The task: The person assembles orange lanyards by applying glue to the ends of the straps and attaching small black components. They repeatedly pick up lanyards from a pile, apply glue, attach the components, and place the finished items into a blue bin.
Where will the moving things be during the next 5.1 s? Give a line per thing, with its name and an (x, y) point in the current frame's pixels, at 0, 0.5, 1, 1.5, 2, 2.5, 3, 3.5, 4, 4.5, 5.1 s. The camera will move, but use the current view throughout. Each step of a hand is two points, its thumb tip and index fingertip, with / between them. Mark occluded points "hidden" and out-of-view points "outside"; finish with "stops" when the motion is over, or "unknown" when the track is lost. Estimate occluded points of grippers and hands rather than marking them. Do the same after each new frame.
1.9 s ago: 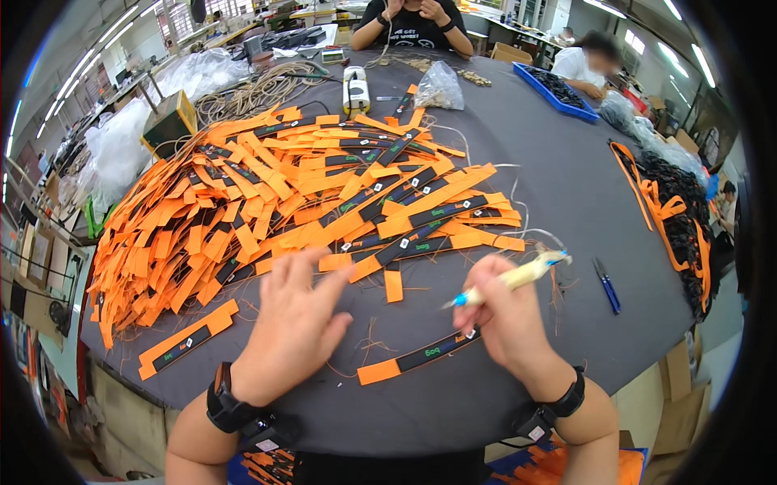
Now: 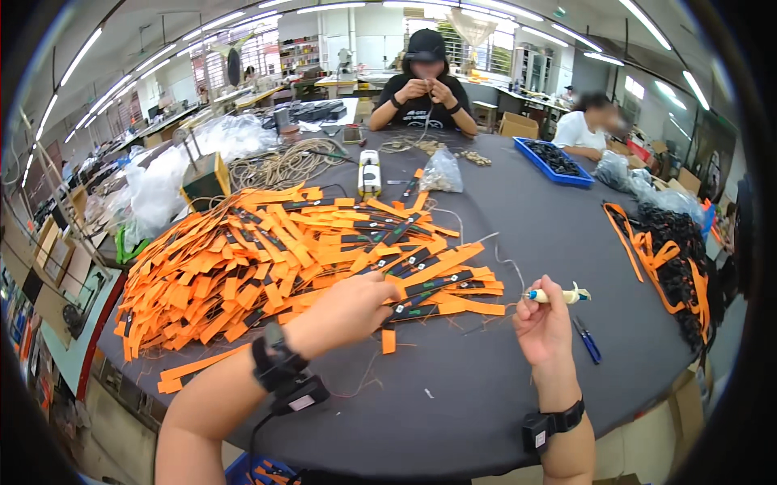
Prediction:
cream and blue corded pen tool: (556, 296) (568, 294) (552, 303) (456, 342) (453, 346) stops
orange strap with black label: (419, 289) (434, 268) (450, 362) (440, 362) stops
left hand: (384, 315)/(390, 299) (405, 282)/(401, 274) (414, 362)/(420, 354) (398, 389)/(386, 371) (397, 383)/(391, 377) (395, 380)/(388, 375) stops
right hand: (545, 274)/(538, 288) (559, 273)/(551, 287) (535, 289)/(528, 302) (418, 345)/(425, 354) (416, 353)/(423, 356) (413, 356)/(422, 360) stops

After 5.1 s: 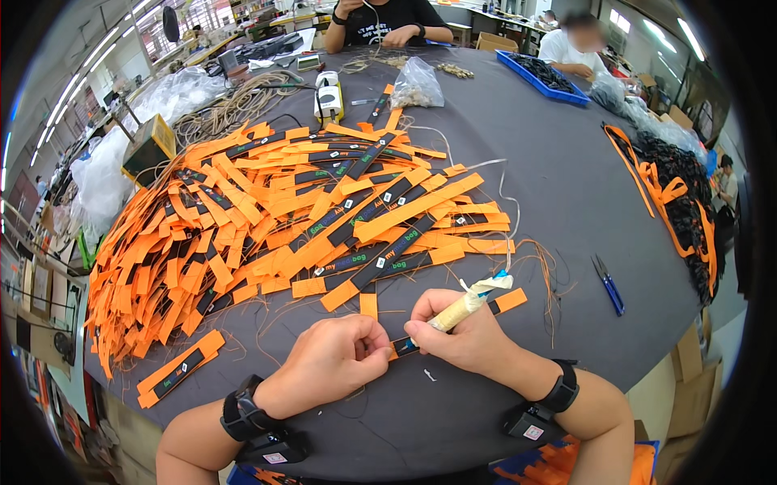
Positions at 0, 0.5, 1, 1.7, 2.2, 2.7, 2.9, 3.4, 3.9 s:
cream and blue corded pen tool: (456, 312) (477, 284) (529, 251) (476, 319) (470, 325) (468, 324) (470, 320) (466, 325) (462, 328)
orange strap with black label: (438, 333) (443, 329) (445, 326) (447, 349) stops
left hand: (386, 353)/(377, 353) (297, 284)/(293, 285) (381, 349)/(374, 332) (385, 366)/(383, 353) (389, 357)/(381, 350) stops
right hand: (407, 331)/(416, 331) (432, 290)/(435, 299) (509, 233)/(503, 252) (421, 329)/(432, 335) (417, 337)/(427, 341) (417, 334)/(428, 339) (417, 331)/(428, 337) (413, 337)/(426, 342) (411, 341)/(422, 342)

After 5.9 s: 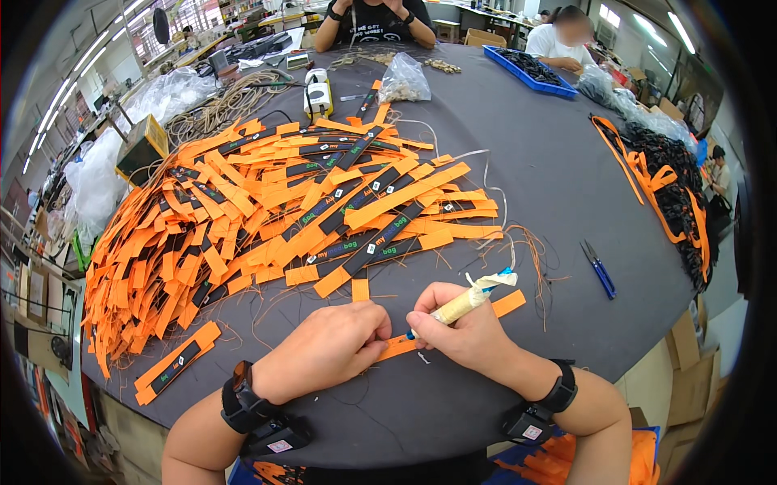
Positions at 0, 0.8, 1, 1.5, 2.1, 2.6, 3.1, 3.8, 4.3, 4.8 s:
cream and blue corded pen tool: hidden hidden (455, 311) (453, 311) (534, 246) (591, 208) (588, 213) (570, 213) (552, 217) (541, 222)
orange strap with black label: (176, 366) (176, 366) (176, 366) (176, 366) (176, 366) (176, 366) (176, 366) (195, 359) (120, 373) (219, 479)
orange strap with black label: (437, 332) (437, 332) (437, 333) (438, 333) (440, 333) (451, 320) (230, 364) (187, 359) (106, 379) (218, 484)
small stack of orange straps: (176, 361) (176, 361) (176, 361) (176, 361) (176, 361) (176, 361) (176, 361) (193, 356) (121, 374) (219, 478)
left hand: (384, 346)/(381, 337) (380, 344)/(376, 337) (380, 344)/(376, 337) (381, 344)/(377, 337) (342, 313)/(346, 287) (404, 343)/(398, 333) (197, 384)/(196, 373) (174, 390)/(168, 375) (122, 398)/(130, 386) (234, 483)/(234, 483)

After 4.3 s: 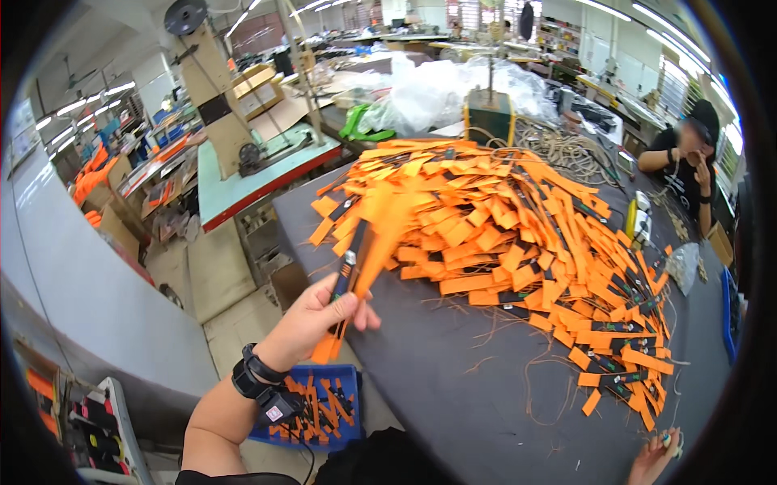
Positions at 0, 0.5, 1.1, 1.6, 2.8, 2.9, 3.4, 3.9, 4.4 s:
cream and blue corded pen tool: (671, 443) (667, 440) (673, 437) hidden hidden hidden hidden (636, 448) (636, 442)
orange strap with black label: (361, 267) (272, 371) hidden hidden hidden hidden hidden hidden hidden
orange strap with black label: (351, 263) (266, 374) hidden hidden hidden hidden hidden hidden hidden
small stack of orange straps: (362, 269) (273, 371) hidden hidden hidden hidden hidden hidden hidden
orange strap with black label: hidden hidden hidden hidden (593, 428) (621, 413) (599, 430) (590, 419) (596, 427)
orange strap with black label: hidden hidden hidden hidden (661, 374) (660, 375) (638, 376) stops
left hand: (357, 296)/(369, 291) (281, 388)/(279, 387) (251, 363)/(249, 356) (537, 414)/(572, 395) (613, 406)/(617, 409) (609, 416)/(613, 418) (579, 394)/(600, 394) outside/(555, 473) (536, 317)/(554, 313)

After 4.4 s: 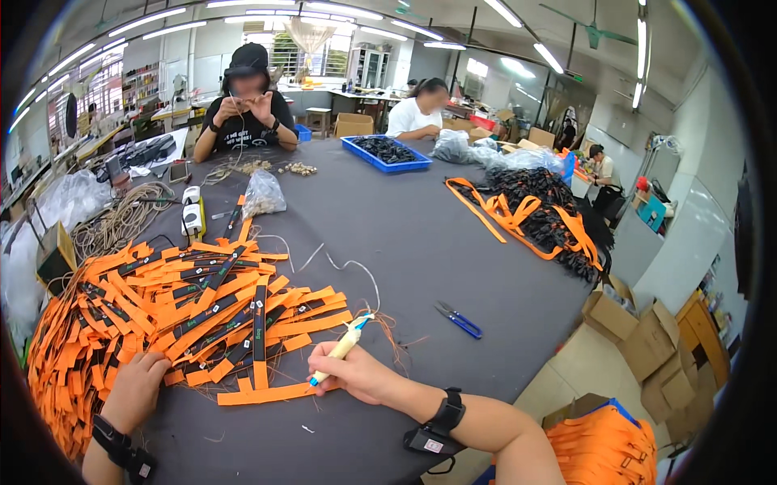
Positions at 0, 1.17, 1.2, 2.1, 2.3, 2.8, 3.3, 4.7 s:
cream and blue corded pen tool: (342, 348) (310, 377) (312, 379) (313, 381) (309, 389) (306, 393) (310, 389) (312, 386)
orange strap with black label: (282, 393) (294, 417) stops
left hand: (159, 386)/(165, 370) (259, 443)/(262, 422) (259, 443)/(262, 422) (254, 425)/(251, 421) (253, 425)/(250, 420) (257, 424)/(252, 421) (207, 393)/(204, 388) (239, 426)/(239, 413)
right hand: (309, 359)/(312, 368) (280, 386)/(286, 391) (280, 390)/(286, 394) (276, 394)/(283, 398) (272, 406)/(280, 405) (268, 414)/(277, 412) (273, 402)/(282, 404) (276, 399)/(285, 403)

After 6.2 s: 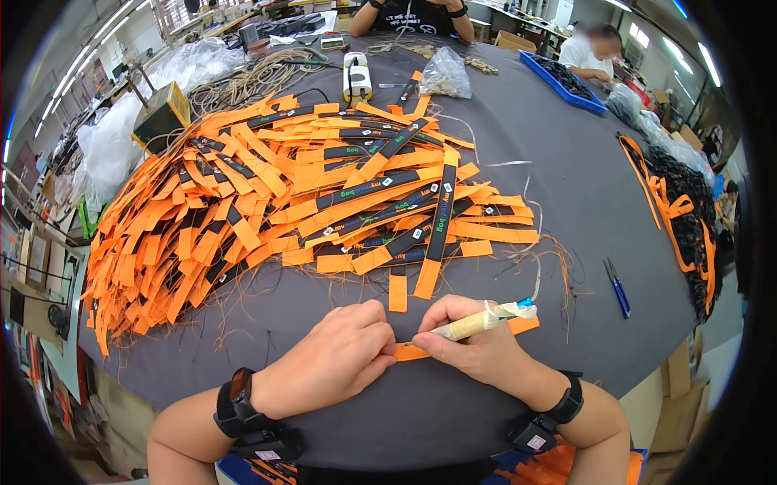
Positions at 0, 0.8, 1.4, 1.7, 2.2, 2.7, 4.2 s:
cream and blue corded pen tool: (471, 325) (471, 324) (474, 324) (474, 324) (495, 299) (503, 331) hidden
left hand: (389, 361)/(385, 352) (390, 361)/(386, 352) (392, 362)/(389, 355) (391, 358)/(387, 354) (382, 347)/(379, 329) (395, 356)/(396, 351) (395, 343)/(388, 340)
right hand: (414, 340)/(426, 338) (418, 340)/(428, 337) (420, 340)/(429, 342) (419, 342)/(428, 342) (445, 305)/(449, 315) (442, 335)/(448, 339) unknown

